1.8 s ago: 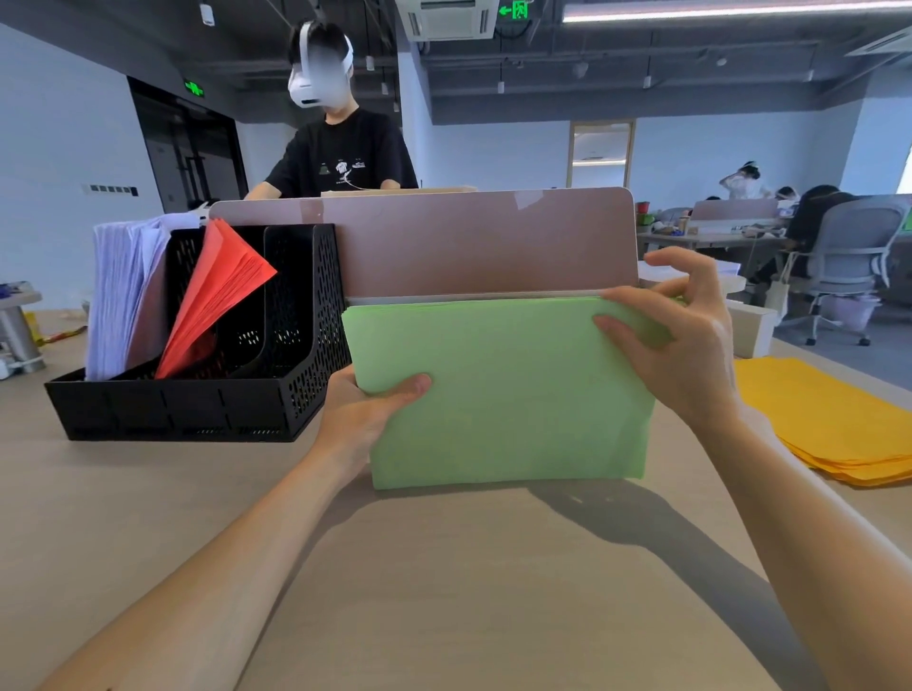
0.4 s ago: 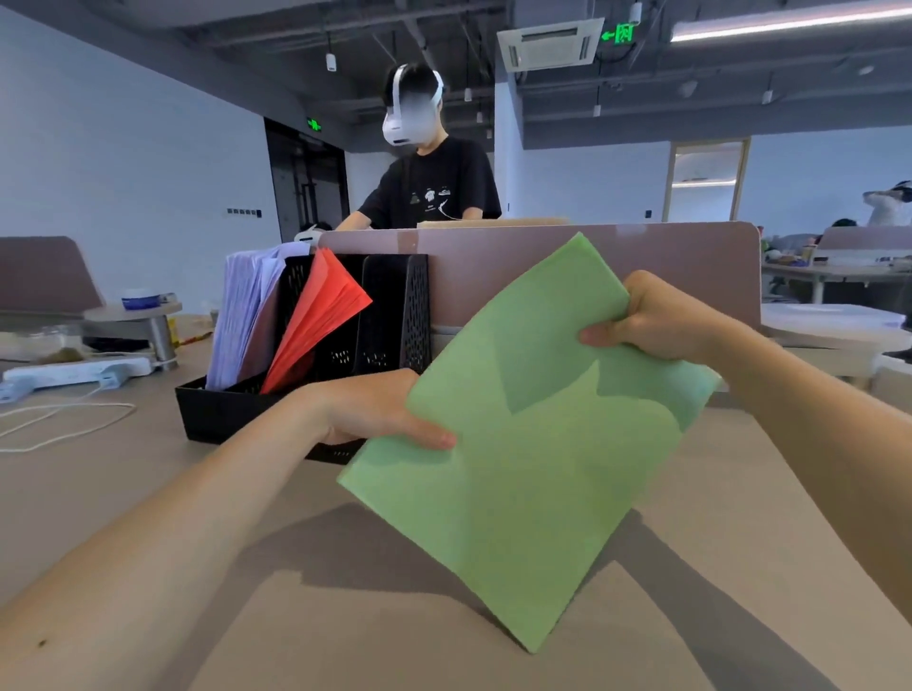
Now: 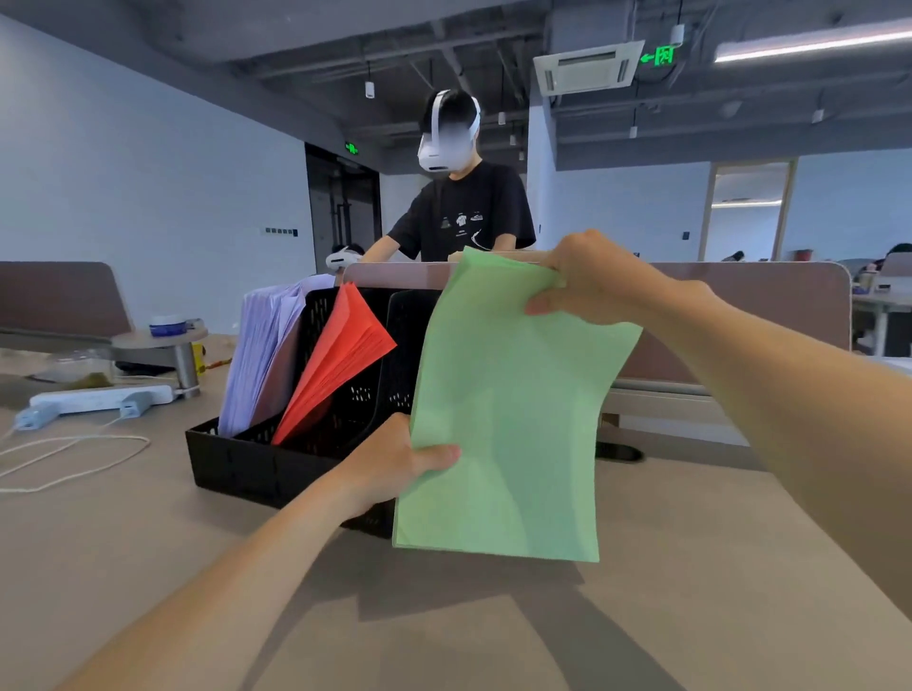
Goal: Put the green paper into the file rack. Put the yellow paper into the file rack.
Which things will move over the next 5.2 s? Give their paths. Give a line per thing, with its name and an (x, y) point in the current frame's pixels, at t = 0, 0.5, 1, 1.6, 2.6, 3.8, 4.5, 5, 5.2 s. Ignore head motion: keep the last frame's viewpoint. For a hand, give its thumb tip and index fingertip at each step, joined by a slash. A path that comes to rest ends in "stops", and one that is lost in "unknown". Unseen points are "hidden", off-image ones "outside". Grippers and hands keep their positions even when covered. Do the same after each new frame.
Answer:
green paper stack: (506, 410) (432, 356) (302, 302) (294, 279) (360, 362) hidden hidden hidden hidden
left hand: (458, 452)/(469, 434) (396, 396)/(402, 378) (267, 339)/(267, 312) (256, 324)/(263, 290) (348, 398)/(339, 399) outside outside outside outside
right hand: (521, 305)/(526, 275) (436, 275)/(444, 271) (319, 211)/(356, 213) (319, 193)/(351, 200) (408, 289)/(402, 282) outside outside outside outside

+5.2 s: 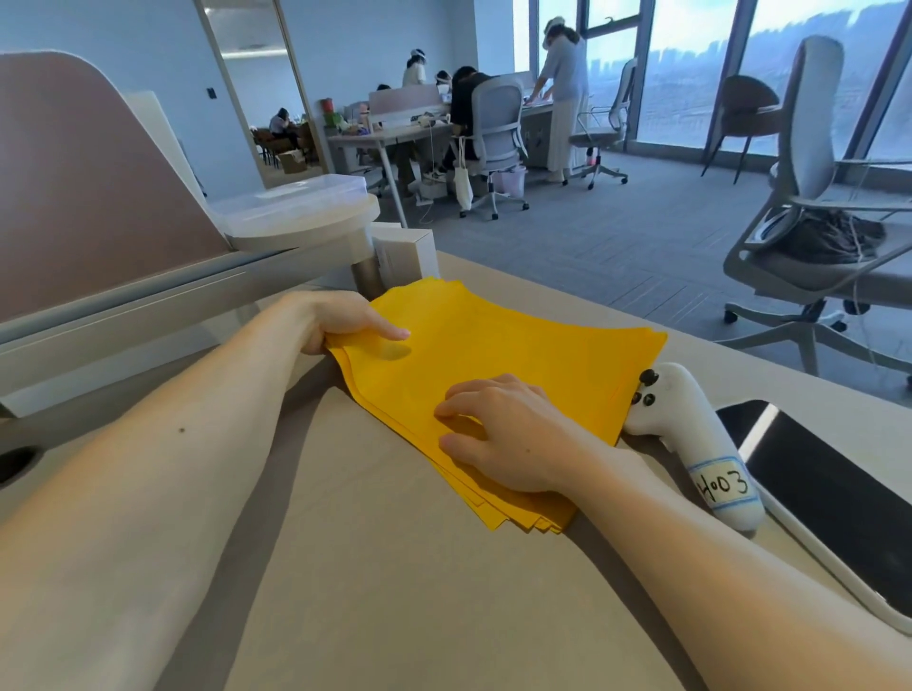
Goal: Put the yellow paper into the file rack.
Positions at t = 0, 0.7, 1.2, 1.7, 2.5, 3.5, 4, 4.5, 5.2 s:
yellow paper stack: (496, 376) (224, 577) outside hidden hidden hidden hidden hidden hidden
left hand: (413, 336)/(388, 324) (30, 647)/(114, 529) outside unknown
right hand: (436, 429)/(428, 399) (300, 590)/(289, 521) (201, 549)/(296, 447) outside unknown

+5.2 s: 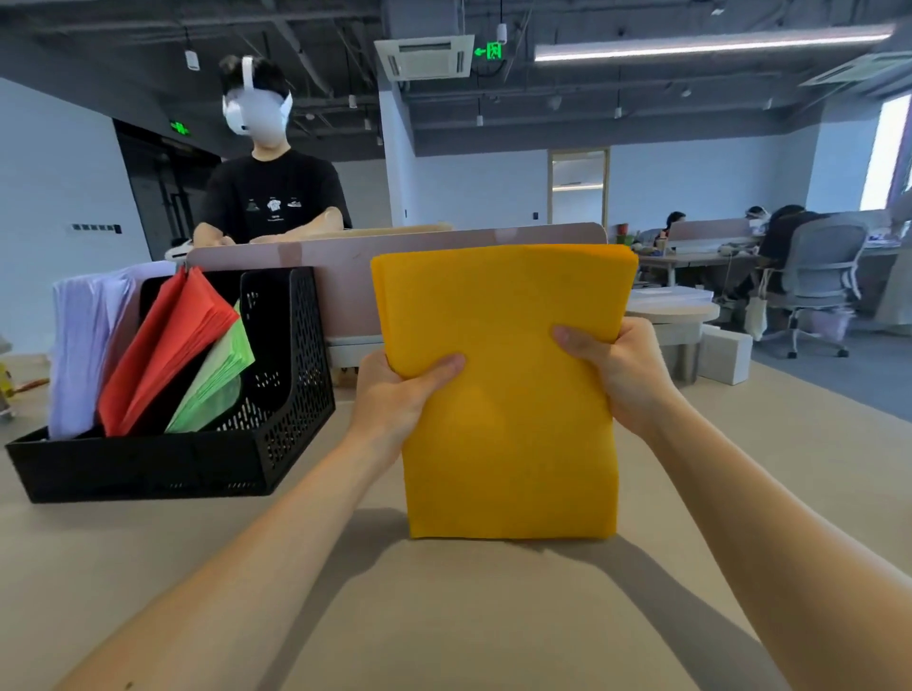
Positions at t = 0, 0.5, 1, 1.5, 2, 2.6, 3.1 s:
yellow paper stack: (507, 393) (502, 377) (496, 365) (399, 354) (302, 314) (189, 267) (204, 283)
left hand: (458, 358)/(445, 324) (461, 363)/(442, 327) (463, 433)/(457, 397) (376, 436)/(366, 402) (298, 392)/(285, 362) (163, 353)/(163, 340) (188, 362)/(189, 356)
right hand: (556, 330)/(554, 308) (551, 327)/(550, 285) (542, 311)/(540, 287) (431, 277)/(430, 271) (325, 237)/(334, 228) (238, 228)/(246, 218) (244, 228)/(266, 223)

